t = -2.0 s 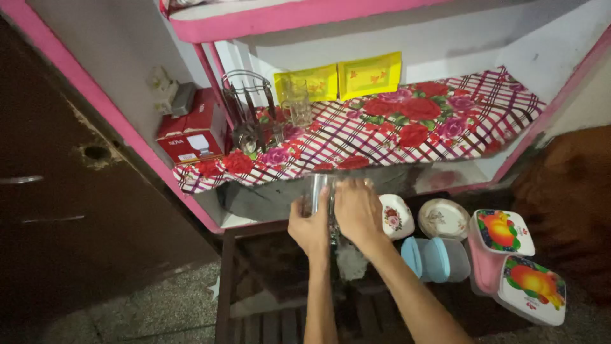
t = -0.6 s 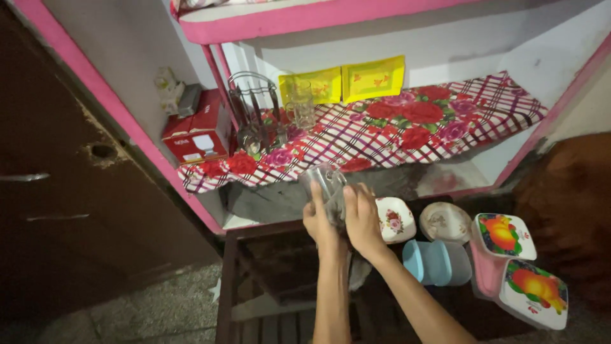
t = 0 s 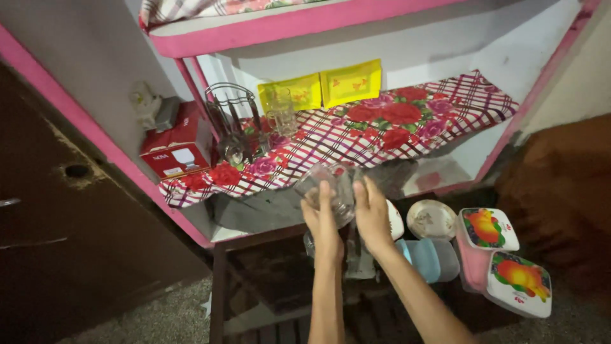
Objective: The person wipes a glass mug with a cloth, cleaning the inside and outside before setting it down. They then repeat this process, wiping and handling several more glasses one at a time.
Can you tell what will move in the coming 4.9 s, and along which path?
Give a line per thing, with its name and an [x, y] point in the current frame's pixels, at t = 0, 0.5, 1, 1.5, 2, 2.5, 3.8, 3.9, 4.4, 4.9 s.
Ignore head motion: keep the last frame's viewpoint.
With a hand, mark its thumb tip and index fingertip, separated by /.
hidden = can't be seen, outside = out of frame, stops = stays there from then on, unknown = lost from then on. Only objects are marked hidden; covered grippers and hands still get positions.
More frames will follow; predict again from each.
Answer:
clear glass mug: [329, 194] [327, 199] [324, 193] [308, 193] [317, 198] [301, 203] [290, 210] [294, 206] [290, 209] [303, 213]
grey wiping cloth: [358, 244] [349, 249] [355, 239] [337, 238] [354, 235] [326, 244] [312, 259] [311, 255] [321, 254] [340, 243]
left hand: [322, 186]/[320, 186] [314, 187]/[324, 187] [300, 181]/[326, 186] [286, 180]/[304, 179] [309, 182]/[316, 183] [283, 190]/[301, 185] [256, 201]/[286, 192] [264, 201]/[294, 199] [250, 204]/[289, 200] [269, 193]/[307, 205]
right hand: [358, 184]/[362, 176] [358, 174]/[362, 198] [360, 175]/[338, 180] [342, 195]/[340, 189] [321, 169]/[312, 159] [324, 207]/[311, 194] [314, 213]/[301, 205] [307, 199]/[295, 192] [324, 211]/[321, 201] [324, 188]/[310, 178]

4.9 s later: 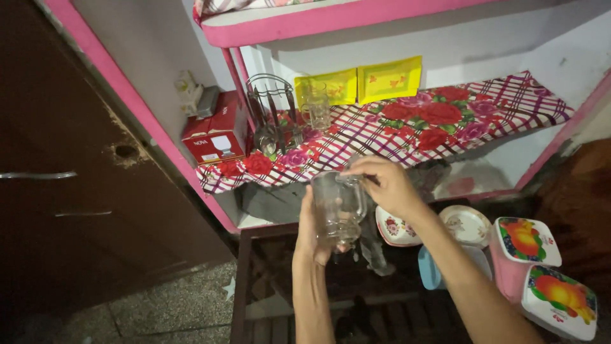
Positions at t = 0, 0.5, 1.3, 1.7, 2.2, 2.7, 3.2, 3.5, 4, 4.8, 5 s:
clear glass mug: [336, 208] [342, 203] [355, 209] [337, 199] [352, 208] [328, 200] [343, 204] [330, 205] [349, 210] [340, 193] [354, 194]
grey wiping cloth: [371, 241] [357, 250] [382, 260] [364, 243] [383, 270] [362, 237] [372, 259] [384, 265] [364, 261] [376, 247] [372, 250]
left hand: [304, 186]/[340, 201] [312, 188]/[351, 194] [332, 191]/[358, 194] [318, 183]/[340, 183] [331, 187]/[352, 188] [306, 187]/[328, 177] [318, 192]/[341, 188] [308, 192]/[328, 185] [325, 196]/[342, 189] [310, 186]/[335, 178] [324, 194]/[350, 187]
right hand: [359, 185]/[345, 174] [362, 179]/[351, 168] [361, 175]/[356, 166] [368, 219]/[358, 208] [364, 181]/[356, 169] [359, 219]/[346, 205] [358, 172]/[349, 162] [349, 194]/[340, 185] [363, 188]/[353, 180] [370, 195]/[359, 185] [368, 159]/[359, 150]

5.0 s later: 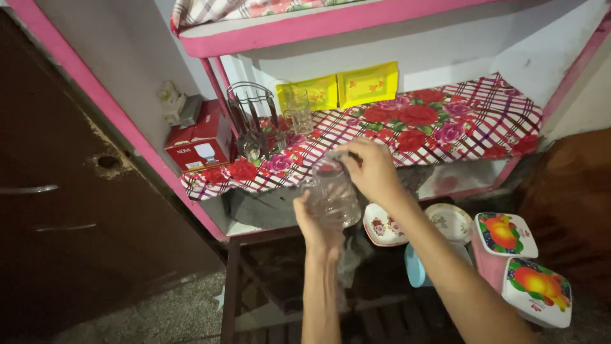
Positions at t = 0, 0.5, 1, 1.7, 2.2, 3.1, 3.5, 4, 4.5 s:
clear glass mug: [334, 194] [309, 200] [328, 189] [324, 191] [337, 198] [339, 198] [327, 195] [332, 191] [351, 190]
grey wiping cloth: [351, 247] [353, 246] [345, 244] [358, 231] [365, 267] [366, 255] [370, 256] [360, 248] [380, 254]
left hand: [305, 195]/[330, 187] [283, 204]/[310, 189] [307, 193]/[321, 181] [306, 200]/[318, 190] [312, 192]/[333, 192] [315, 193]/[336, 190] [306, 191]/[326, 187] [313, 190]/[334, 187] [335, 185]/[354, 187]
right hand: [345, 159]/[336, 151] [336, 215]/[330, 202] [340, 160]/[339, 151] [347, 195]/[339, 185] [359, 187]/[348, 174] [352, 170]/[343, 161] [346, 193]/[336, 185] [350, 185]/[341, 174] [380, 204]/[372, 190]

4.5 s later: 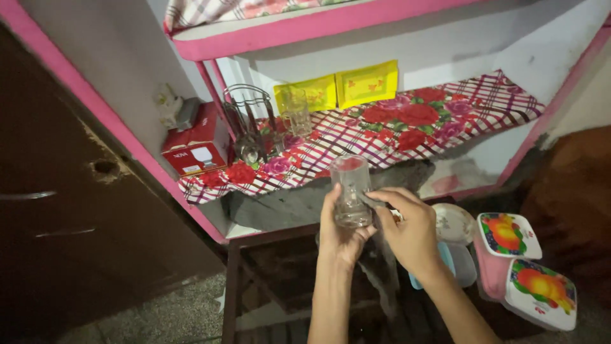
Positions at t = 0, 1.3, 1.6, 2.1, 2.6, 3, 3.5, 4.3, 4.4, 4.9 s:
clear glass mug: [351, 191] [347, 165] [336, 156] [327, 152] [329, 163] [332, 175] [324, 203] [345, 194] [346, 187] [334, 159]
grey wiping cloth: [382, 258] [362, 210] [370, 202] [352, 196] [357, 197] [349, 217] [367, 254] [373, 253] [375, 244] [368, 186]
left hand: [335, 186]/[354, 188] [330, 157]/[350, 161] [317, 148]/[335, 149] [307, 149]/[335, 151] [308, 161]/[335, 159] [311, 166]/[343, 168] [298, 198]/[329, 195] [324, 185]/[352, 184] [324, 179]/[351, 179] [313, 145]/[336, 144]
right hand: [381, 207]/[373, 191] [368, 164]/[363, 152] [350, 142]/[344, 134] [333, 125]/[328, 117] [352, 167]/[343, 158] [347, 161]/[342, 150] [331, 175]/[329, 163] [376, 210]/[375, 199] [374, 195]/[374, 184] [354, 150]/[352, 141]

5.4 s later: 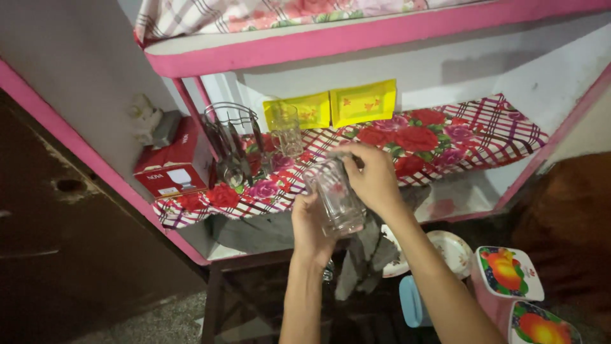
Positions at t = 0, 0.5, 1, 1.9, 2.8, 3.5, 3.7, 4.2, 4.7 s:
clear glass mug: [334, 198] [304, 212] [330, 239] [339, 200] [340, 190] [343, 199] [334, 204] [328, 214] [336, 239]
grey wiping cloth: [364, 250] [341, 261] [347, 303] [359, 248] [364, 240] [373, 232] [369, 238] [355, 235] [368, 251]
left hand: [312, 195]/[338, 183] [280, 210]/[303, 199] [311, 223]/[331, 227] [320, 183]/[343, 186] [320, 171]/[344, 178] [322, 183]/[343, 191] [316, 188]/[339, 194] [338, 212]/[324, 187] [354, 247]/[338, 206]
right hand: [345, 157]/[333, 148] [332, 215]/[329, 198] [358, 241]/[360, 227] [365, 192]/[365, 179] [349, 160]/[349, 150] [347, 164]/[345, 152] [340, 167]/[337, 155] [360, 161]/[356, 142] [341, 204]/[335, 196]

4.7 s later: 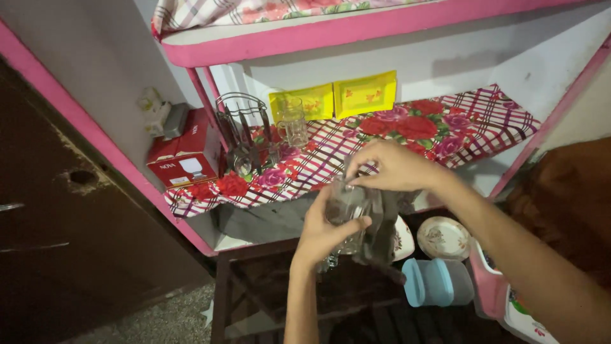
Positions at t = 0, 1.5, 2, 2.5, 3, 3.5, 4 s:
clear glass mug: [347, 218] [383, 205] [392, 174] [383, 131] [356, 122] [333, 141] [335, 158]
grey wiping cloth: [378, 227] [394, 204] [411, 216] [403, 130] [369, 125] [345, 142] [335, 164]
left hand: [366, 224]/[348, 187] [396, 233]/[400, 186] [377, 197]/[414, 145] [375, 153]/[405, 102] [356, 147]/[352, 78] [313, 113]/[312, 113] [315, 132]/[312, 126]
right hand: [351, 185]/[345, 178] [430, 257]/[398, 236] [410, 204]/[374, 173] [374, 167]/[369, 155] [347, 146]/[342, 138] [328, 159]/[326, 154] [329, 193]/[323, 165]

